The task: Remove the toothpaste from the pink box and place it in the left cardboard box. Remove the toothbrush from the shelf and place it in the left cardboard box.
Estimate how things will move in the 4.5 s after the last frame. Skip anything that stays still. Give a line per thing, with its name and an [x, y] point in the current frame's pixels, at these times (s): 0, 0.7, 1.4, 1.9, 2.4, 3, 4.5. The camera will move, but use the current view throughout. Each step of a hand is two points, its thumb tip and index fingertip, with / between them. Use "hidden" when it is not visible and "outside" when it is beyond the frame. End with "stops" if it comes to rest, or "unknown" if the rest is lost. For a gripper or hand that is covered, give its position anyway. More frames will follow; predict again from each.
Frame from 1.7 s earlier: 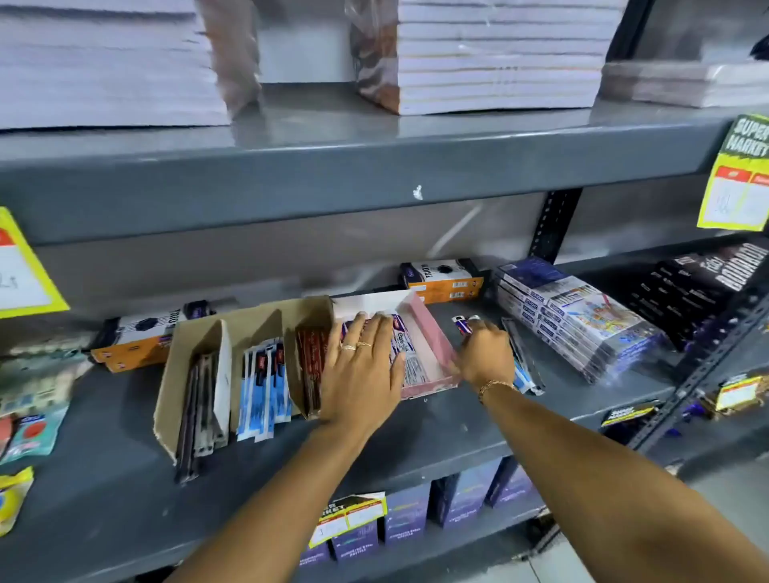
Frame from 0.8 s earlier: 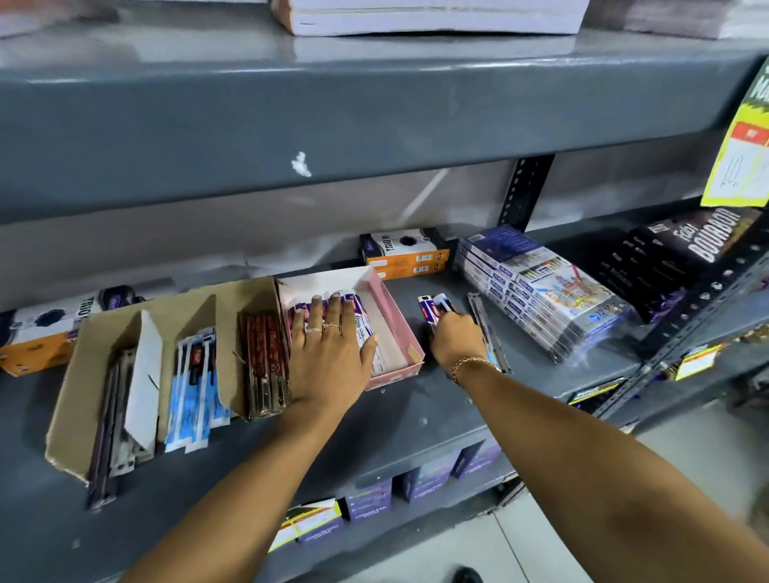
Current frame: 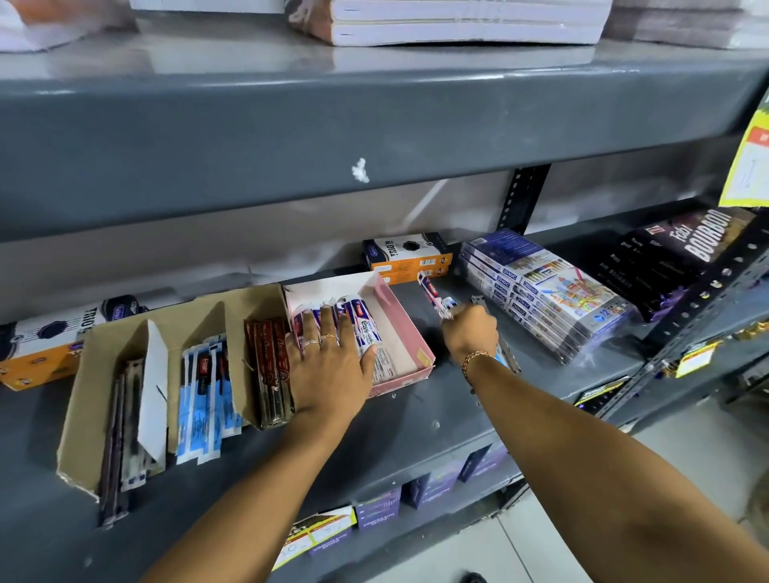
white and purple slim packet: [439, 303] [319, 308] [290, 360] [274, 342] [283, 344] [339, 308] hidden
light blue slim packet: [500, 353] [500, 353] [500, 353] [500, 353] [500, 353] [500, 353] [455, 322]
left hand: [373, 343]/[342, 310] [301, 290]/[318, 294] [261, 323]/[259, 307] [222, 321]/[226, 313] [224, 328]/[220, 320] [279, 278]/[267, 269] [412, 315]/[402, 276]
right hand: [454, 318]/[450, 314] [323, 322]/[318, 320] [293, 379]/[294, 373] [320, 363]/[321, 350] [324, 363]/[324, 347] [360, 339]/[355, 330] [474, 341]/[473, 331]

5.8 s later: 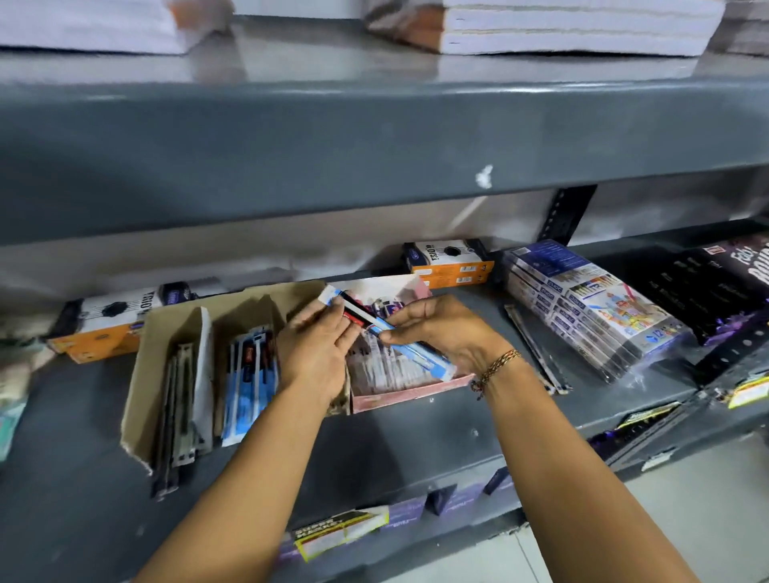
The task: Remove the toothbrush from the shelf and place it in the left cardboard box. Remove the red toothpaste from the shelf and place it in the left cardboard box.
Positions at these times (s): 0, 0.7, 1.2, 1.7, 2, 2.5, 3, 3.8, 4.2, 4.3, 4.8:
light blue slim packet: [384, 332] [299, 375] [256, 368] [231, 413] [238, 417] hidden hidden hidden hidden hidden hidden
red slim packet: [529, 355] [529, 355] [529, 355] [529, 355] [529, 355] [529, 355] [495, 339] [486, 333] [445, 306] [421, 310] [326, 330]
left hand: [338, 304]/[335, 297] [265, 345]/[254, 340] [205, 326]/[199, 303] [184, 366]/[180, 328] [184, 363]/[182, 332] [260, 324]/[261, 299] [463, 347]/[462, 319] [475, 350]/[475, 330] [408, 274]/[422, 278] [383, 264]/[390, 264] [280, 298]/[269, 286]
right hand: [378, 343]/[376, 331] [313, 372]/[312, 358] [273, 356]/[265, 352] [228, 362]/[233, 358] [244, 367]/[250, 362] [343, 305]/[332, 305] [521, 353]/[513, 349] [504, 339]/[502, 337] [450, 308]/[448, 303] [431, 313]/[426, 308] [320, 338]/[319, 331]

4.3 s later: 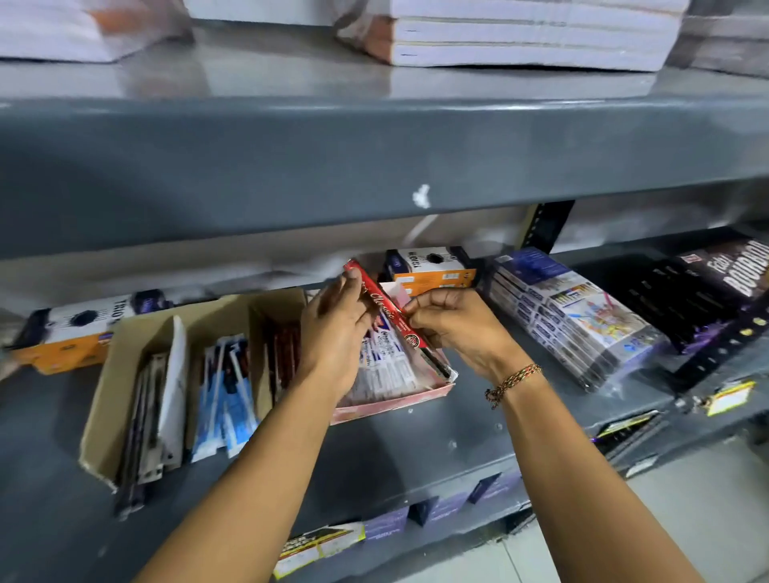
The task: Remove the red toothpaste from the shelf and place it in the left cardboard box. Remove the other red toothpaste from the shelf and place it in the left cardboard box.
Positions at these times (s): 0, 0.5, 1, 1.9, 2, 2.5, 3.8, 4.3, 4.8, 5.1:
red slim packet: [400, 320] [293, 345] [289, 355] [278, 320] [277, 335] [272, 347] hidden hidden hidden hidden
red slim packet: [511, 355] [511, 355] [511, 355] [511, 355] [511, 355] [511, 355] [502, 335] [447, 329] [344, 357] [302, 373]
left hand: [360, 273]/[366, 273] [253, 308]/[240, 296] [249, 321]/[229, 311] [177, 297]/[169, 283] [171, 303]/[167, 286] [180, 304]/[175, 285] [455, 308]/[456, 293] [396, 281]/[400, 275] [286, 318]/[286, 310] [243, 336]/[249, 326]
right hand: [409, 323]/[403, 319] [294, 349]/[293, 342] [288, 359]/[277, 344] [286, 333]/[288, 332] [286, 345]/[287, 344] [283, 362]/[288, 359] [520, 350]/[517, 344] [428, 325]/[426, 319] [342, 356]/[337, 344] [302, 371]/[296, 357]

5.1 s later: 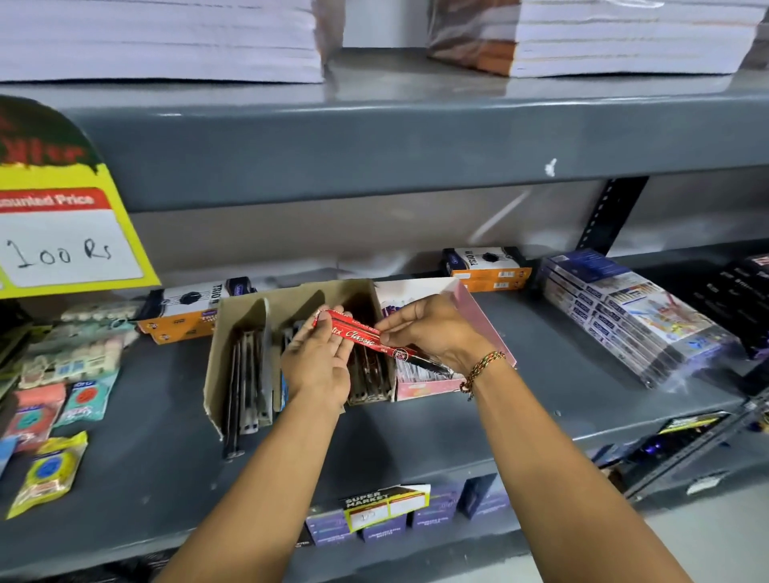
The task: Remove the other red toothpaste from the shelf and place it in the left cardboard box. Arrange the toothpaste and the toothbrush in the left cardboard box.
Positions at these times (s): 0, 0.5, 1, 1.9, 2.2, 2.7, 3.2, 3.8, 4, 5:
red slim packet: [384, 344] [375, 344] [367, 339] [339, 333] hidden hidden hidden hidden hidden hidden
left hand: [332, 312]/[335, 304] [325, 311]/[326, 304] [317, 306]/[318, 295] [249, 318]/[251, 301] [263, 342]/[272, 327] [276, 437]/[291, 426] [276, 434]/[299, 415] [213, 394]/[226, 368] [216, 392]/[220, 364] [246, 350]/[244, 349]
right hand: [381, 345]/[376, 332] [371, 345]/[367, 332] [365, 338]/[362, 328] [355, 317]/[355, 320] [316, 333]/[305, 337] [327, 414]/[325, 411] [328, 415]/[324, 413] [247, 453]/[221, 458] [250, 456]/[224, 457] [295, 408]/[277, 413]

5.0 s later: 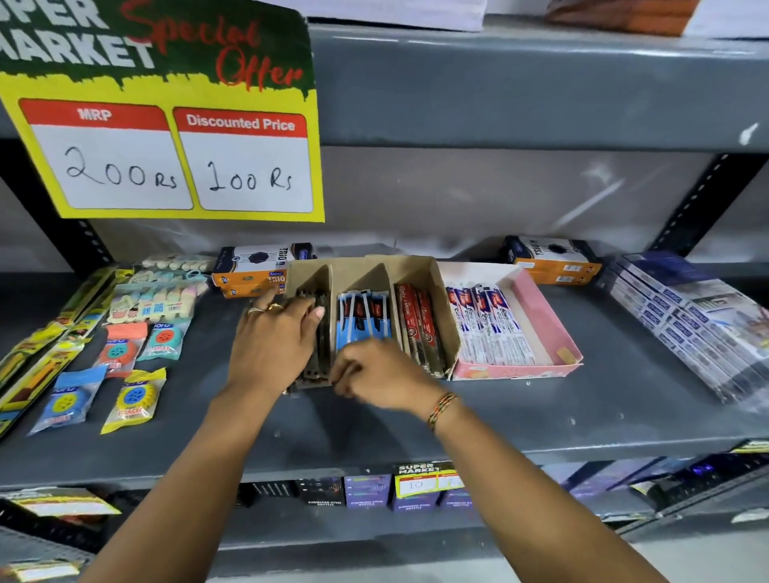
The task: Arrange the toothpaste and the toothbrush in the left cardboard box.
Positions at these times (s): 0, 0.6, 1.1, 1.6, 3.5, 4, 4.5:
bunch of light blue packets: [362, 319] [390, 338] [397, 330] [397, 330] [367, 339] [368, 334] [363, 301]
bunch of black slim packets: [315, 337] [324, 311] stops
left hand: [320, 310]/[314, 310] [370, 321]/[406, 297] [402, 283]/[411, 263] [499, 272]/[481, 290] unknown
right hand: [362, 372]/[343, 374] [425, 357]/[424, 353] [446, 313]/[423, 312] [523, 311]/[516, 319] [364, 284]/[358, 295] [380, 257]/[362, 271] [432, 245]/[402, 272]

